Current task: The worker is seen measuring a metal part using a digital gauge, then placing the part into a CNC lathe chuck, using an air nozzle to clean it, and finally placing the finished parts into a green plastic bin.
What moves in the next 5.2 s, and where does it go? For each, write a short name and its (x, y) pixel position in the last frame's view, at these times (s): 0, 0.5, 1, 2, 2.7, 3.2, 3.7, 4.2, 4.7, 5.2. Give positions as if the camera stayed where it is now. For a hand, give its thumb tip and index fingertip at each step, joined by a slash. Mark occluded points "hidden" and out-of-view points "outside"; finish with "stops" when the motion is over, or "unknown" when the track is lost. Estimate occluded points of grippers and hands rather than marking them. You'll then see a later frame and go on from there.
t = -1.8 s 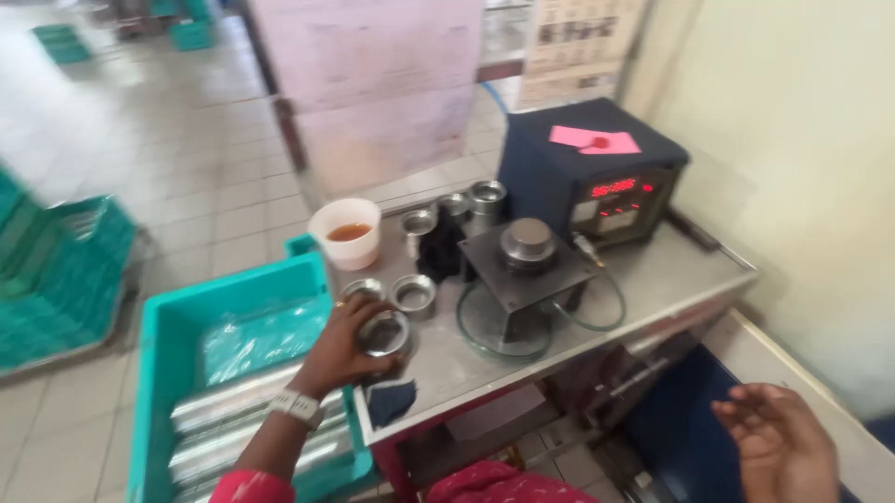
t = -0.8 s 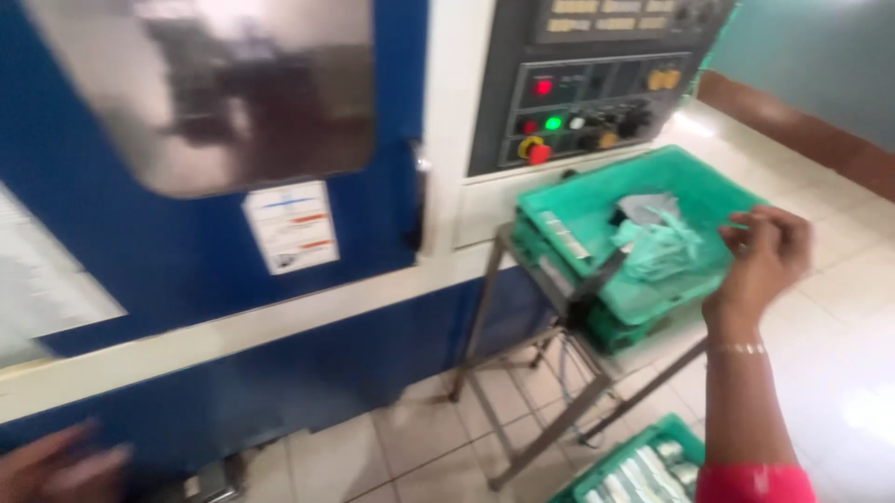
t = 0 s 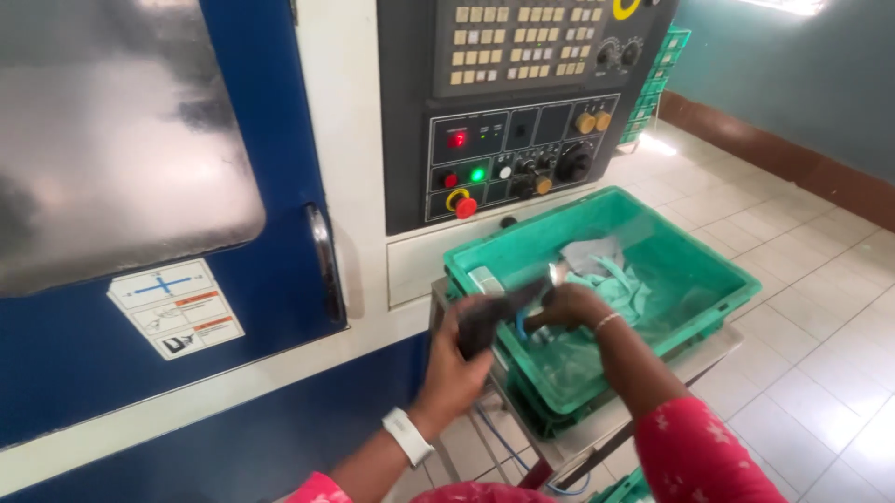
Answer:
black air blow gun: (492, 316) (340, 216) (269, 233) outside outside outside outside outside outside outside
blue sliding lathe door with window: (147, 231) (127, 224) (19, 241) outside outside stops
shiny metal ring: hidden (504, 297) (381, 350) (198, 256) (171, 247) (32, 201) (30, 193) (36, 184) (42, 171) (134, 231)
shiny metal ring: hidden hidden hidden (10, 198) (10, 198) (15, 202) (19, 205) (24, 209) (34, 203) (114, 260)
left hand: (490, 349)/(484, 304) (368, 242)/(343, 205) (309, 261)/(305, 254) outside outside outside outside outside outside (29, 301)/(9, 315)
right hand: (530, 325)/(551, 322) (547, 276)/(497, 292) (421, 325)/(376, 329) (214, 223)/(222, 266) (153, 216)/(162, 241) (14, 171)/(10, 189) (14, 157)/(8, 192) (12, 152)/(11, 189) (12, 141)/(25, 163) (127, 199)/(114, 238)

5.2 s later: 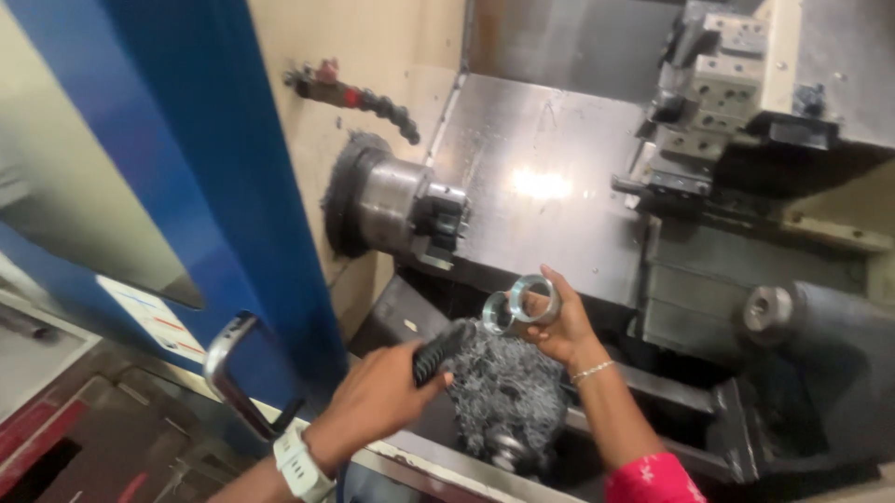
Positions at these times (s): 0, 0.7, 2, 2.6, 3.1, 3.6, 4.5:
black air blow gun: (436, 355) (485, 258) (481, 268) (448, 282) (221, 295) (202, 301) (231, 355)
shiny metal ring: (533, 299) (575, 402) (511, 277) (472, 230) (462, 231) stops
shiny metal ring: (499, 313) (563, 420) hidden hidden hidden hidden hidden
left hand: (454, 378)/(429, 368) (464, 273)/(463, 267) (460, 295)/(455, 278) (445, 311)/(423, 298) (270, 326)/(266, 286) (252, 326)/(238, 282) (283, 370)/(281, 309)
right hand: (547, 266)/(513, 294) (585, 398)/(564, 397) (524, 267)/(506, 272) (480, 215)/(476, 225) (468, 219)/(466, 224) (460, 224)/(466, 224) (462, 224)/(468, 233)

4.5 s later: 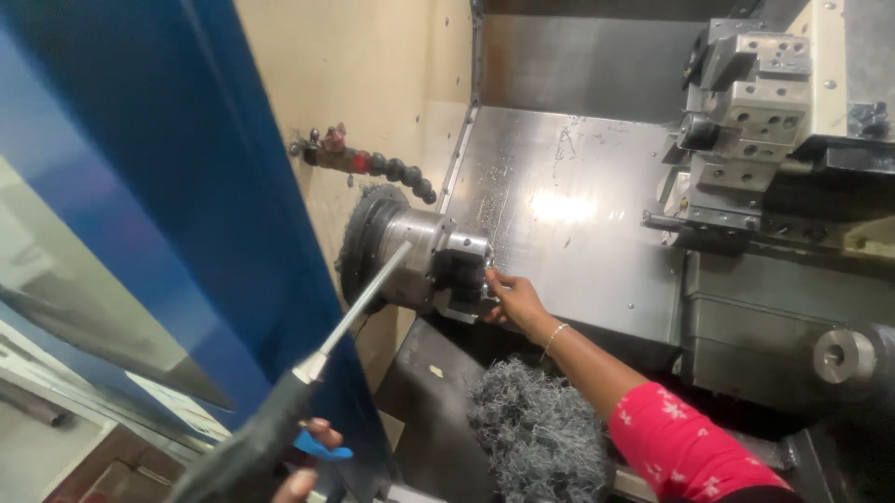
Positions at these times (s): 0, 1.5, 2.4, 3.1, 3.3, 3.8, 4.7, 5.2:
black air blow gun: (252, 447) outside outside outside outside outside outside outside
blue sliding lathe door with window: (140, 293) (446, 476) outside stops
left hand: (307, 459)/(303, 390) outside outside outside outside outside outside outside
right hand: (487, 272)/(493, 277) outside outside outside outside outside outside outside

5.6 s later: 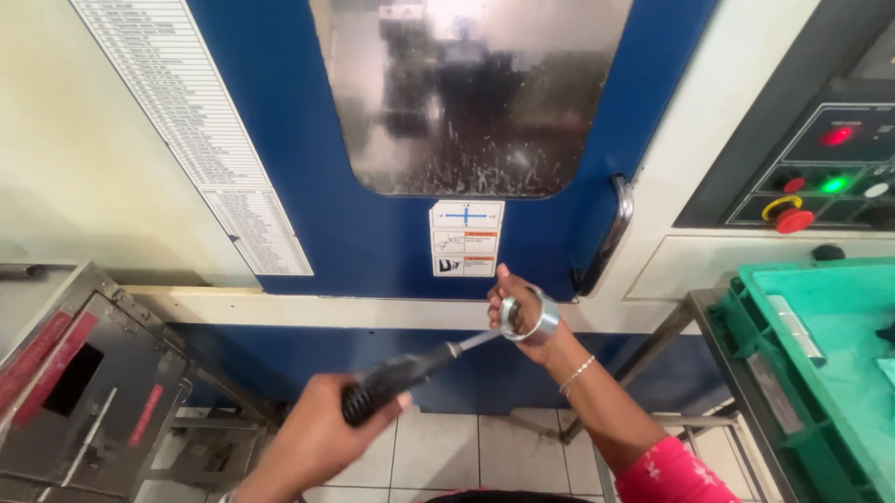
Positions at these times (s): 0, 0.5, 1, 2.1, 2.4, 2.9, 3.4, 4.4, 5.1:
black air blow gun: (392, 383) (364, 378) (356, 372) outside (882, 468) hidden hidden hidden hidden
shiny metal ring: (529, 316) (520, 324) (489, 305) outside outside outside outside outside outside
left hand: (409, 403)/(370, 417) (383, 396)/(367, 384) (372, 384)/(341, 381) (892, 461)/outside outside/(754, 448) outside outside outside outside
right hand: (504, 269)/(507, 293) (484, 291)/(499, 308) (454, 280)/(472, 296) outside (711, 473)/(658, 470) (168, 469)/(150, 470) outside outside outside

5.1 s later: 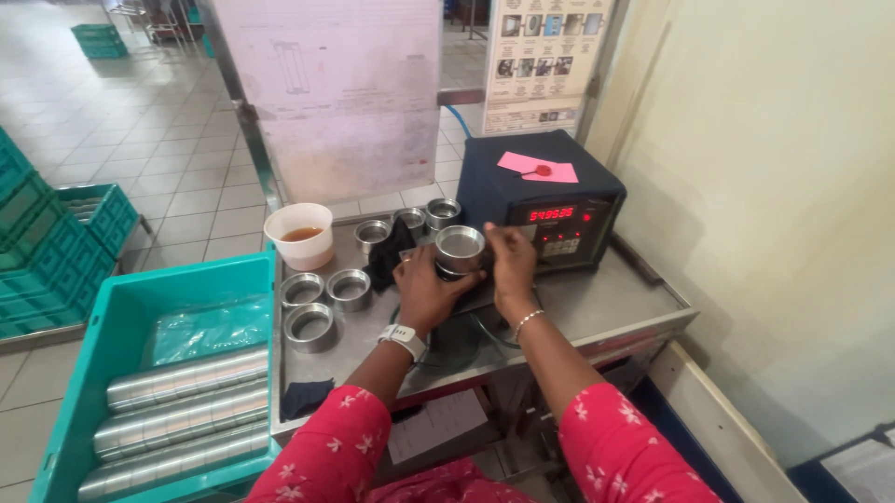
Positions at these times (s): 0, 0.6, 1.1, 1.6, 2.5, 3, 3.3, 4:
shiny metal ring: (459, 249) (457, 247) (456, 242) (357, 225) (146, 377) (106, 415) (118, 396) (216, 261)
small dark blue cloth: (306, 397) (306, 397) (306, 397) (306, 397) (315, 207) (311, 231) (310, 238) (317, 232)
left hand: (483, 279)/(443, 247) (478, 277)/(440, 243) (486, 263)/(440, 215) (365, 206)/(351, 189) (141, 363)/(149, 345) (101, 401)/(100, 387) (112, 381)/(112, 368) (233, 282)/(217, 230)
right hand: (493, 226)/(492, 236) (482, 228)/(475, 231) (504, 343)/(498, 369) (382, 391)/(386, 388) (311, 191)/(317, 196) (304, 229)/(302, 223) (304, 232)/(309, 225) (313, 223)/(317, 213)

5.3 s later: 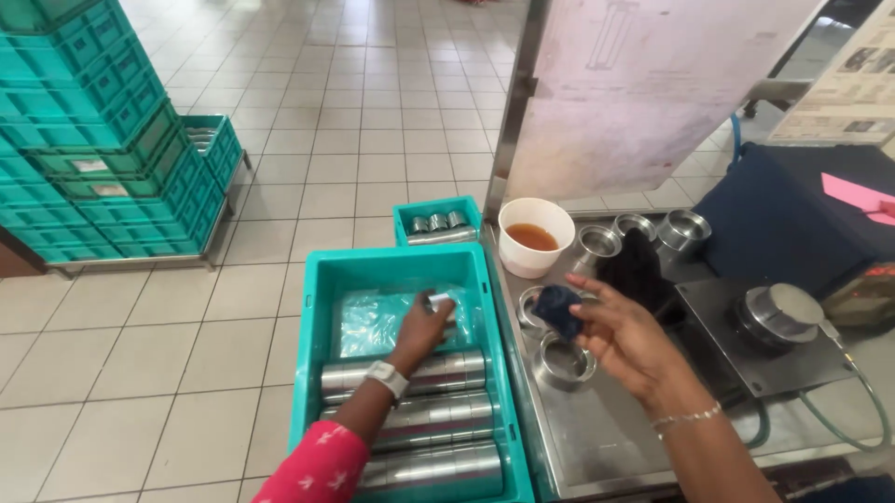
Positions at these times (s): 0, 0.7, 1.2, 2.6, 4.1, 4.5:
shiny metal ring: (441, 303) (459, 324) stops
shiny metal ring: (565, 359) (573, 354) (644, 429) hidden (439, 329) (439, 329)
shiny metal ring: (531, 307) (531, 307) (531, 307) (536, 310) (404, 311) (426, 337)
small dark blue cloth: (558, 309) (686, 379) (658, 426) (618, 408) (575, 390) (620, 404)
left hand: (450, 299)/(434, 290) (591, 364)/(537, 293) (656, 462)/(631, 383) (538, 327)/(512, 265) (415, 304)/(388, 291) (559, 317)/(546, 265)
right hand: (577, 309)/(566, 279) (714, 384)/(688, 348) (656, 410)/(647, 370) (647, 413)/(642, 371) (601, 390)/(595, 344) (644, 412)/(636, 370)

